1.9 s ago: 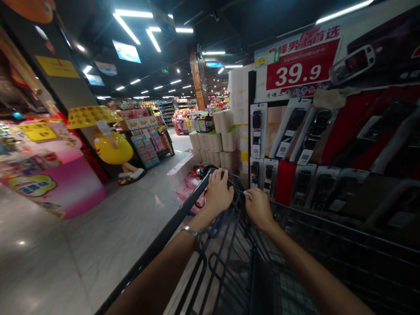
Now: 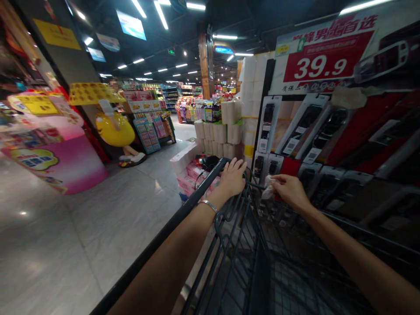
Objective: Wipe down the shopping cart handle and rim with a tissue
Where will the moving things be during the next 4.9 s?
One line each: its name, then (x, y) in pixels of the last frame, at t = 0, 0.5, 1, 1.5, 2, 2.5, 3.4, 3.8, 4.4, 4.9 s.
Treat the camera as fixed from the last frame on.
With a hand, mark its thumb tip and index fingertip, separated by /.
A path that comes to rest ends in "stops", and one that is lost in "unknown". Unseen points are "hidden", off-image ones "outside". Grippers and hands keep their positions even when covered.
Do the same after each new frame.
white tissue: (268, 186) (272, 190) (282, 191) (269, 188) (299, 199) (328, 210) (301, 199) (346, 215) (295, 199) (294, 222)
right hand: (271, 183)/(269, 180) (272, 193)/(268, 190) (289, 192)/(282, 191) (272, 191)/(266, 189) (305, 204)/(298, 201) (337, 218)/(326, 210) (318, 218)/(299, 198) (367, 239)/(345, 216) (307, 211)/(291, 201) (301, 232)/(288, 226)

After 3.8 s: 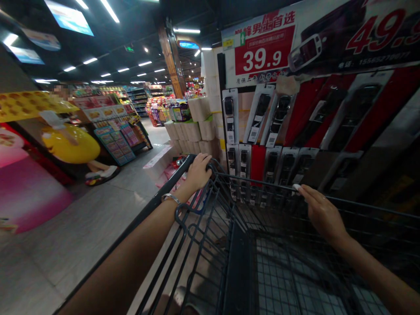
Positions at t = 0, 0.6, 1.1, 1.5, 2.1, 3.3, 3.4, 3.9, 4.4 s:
white tissue: (296, 187) (255, 182) (261, 202) (236, 185) (234, 189) (241, 186) (241, 183) (241, 185) (249, 197)
left hand: (208, 170)/(211, 158) (208, 169)/(212, 158) (211, 168)/(213, 158) (230, 178)/(227, 175) (230, 178)/(227, 177) stops
right hand: (311, 202)/(295, 188) (265, 191)/(253, 185) (267, 210)/(257, 208) (243, 193)/(234, 189) (239, 196)/(235, 195) (249, 193)/(243, 190) (249, 191)/(241, 186) (246, 198)/(239, 190) (255, 203)/(247, 200)

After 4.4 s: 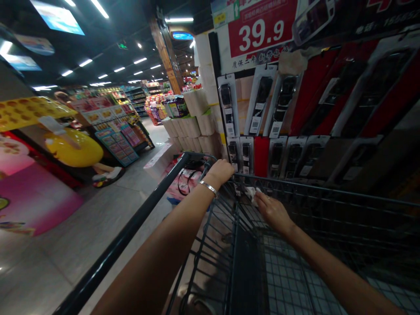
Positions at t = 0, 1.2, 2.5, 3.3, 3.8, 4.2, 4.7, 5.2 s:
white tissue: (253, 193) (266, 192) (274, 192) (267, 173) (276, 174) (274, 176) (284, 186) (283, 178)
left hand: (231, 172)/(228, 175) (238, 184)/(234, 177) (246, 181)/(245, 173) (244, 172)/(243, 164) (244, 171)/(243, 164) (244, 171)/(243, 164) (245, 171)/(244, 163) (260, 179)/(264, 163)
right hand: (260, 200)/(251, 197) (275, 201)/(264, 196) (281, 199)/(272, 197) (272, 179)/(265, 177) (279, 181)/(272, 177) (279, 179)/(273, 176) (291, 190)/(283, 187) (292, 177)/(285, 174)

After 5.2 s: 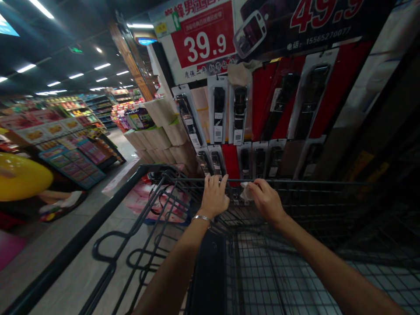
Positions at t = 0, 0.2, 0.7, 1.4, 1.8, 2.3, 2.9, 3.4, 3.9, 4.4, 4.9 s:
white tissue: (245, 191) (248, 193) (250, 194) (256, 192) (261, 196) (270, 212) (269, 196) (273, 200) (285, 212) (286, 199) (280, 208)
left hand: (226, 194)/(227, 177) (236, 192)/(229, 177) (237, 190)/(228, 178) (239, 194)/(229, 182) (239, 195)/(229, 184) (238, 195)/(229, 182) (260, 199)/(263, 180) (263, 197)/(262, 182) (264, 194)/(261, 182) (261, 197)/(258, 187) (258, 206)/(255, 195)
right hand: (253, 189)/(248, 186) (254, 191)/(250, 191) (257, 193)/(255, 195) (261, 200)/(259, 199) (265, 202)/(268, 205) (275, 214)/(273, 218) (277, 196)/(275, 197) (281, 201)/(280, 204) (292, 213)/(289, 214) (293, 199)/(289, 196) (285, 207)/(284, 208)

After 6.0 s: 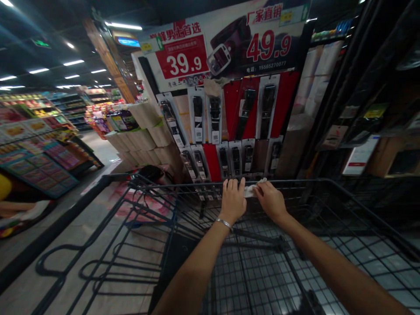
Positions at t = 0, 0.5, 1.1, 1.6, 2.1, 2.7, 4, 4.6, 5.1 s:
white tissue: (253, 189) (258, 192) (267, 188) (268, 190) (267, 202) (278, 189) (325, 175) (319, 175) (311, 175)
right hand: (256, 187)/(256, 188) (261, 194)/(261, 197) (274, 189)/(272, 189) (271, 194)/(271, 196) (275, 202)/(275, 204) (286, 189)/(285, 192) (332, 185)/(323, 181) (328, 182)/(319, 178) (319, 181)/(309, 176)

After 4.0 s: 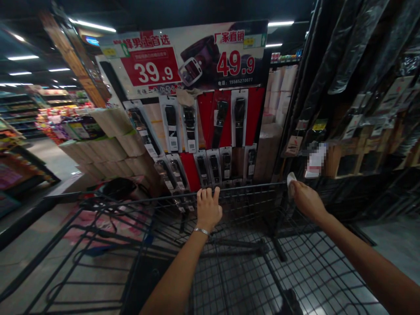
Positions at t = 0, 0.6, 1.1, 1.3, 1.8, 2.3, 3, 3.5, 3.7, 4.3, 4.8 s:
white tissue: (291, 181) (286, 181) (280, 182) (259, 188) (282, 184) (281, 187) (263, 190) (230, 194) (235, 195) (251, 195) (216, 202)
left hand: (217, 205)/(218, 189) (216, 206)/(218, 189) (219, 206)/(217, 190) (219, 206)/(218, 190) (217, 206)/(217, 190) (217, 207)/(217, 190) (219, 206)/(217, 190) (218, 207)/(217, 190) (217, 210)/(217, 190) (173, 220)/(188, 204) (123, 232)/(132, 207)
right hand: (297, 190)/(290, 187) (293, 188)/(286, 184) (286, 187)/(278, 183) (269, 192)/(258, 186) (289, 187)/(283, 185) (290, 190)/(281, 187) (272, 190)/(263, 185) (236, 192)/(232, 190) (241, 191)/(236, 189) (257, 190)/(253, 192) (220, 198)/(218, 201)

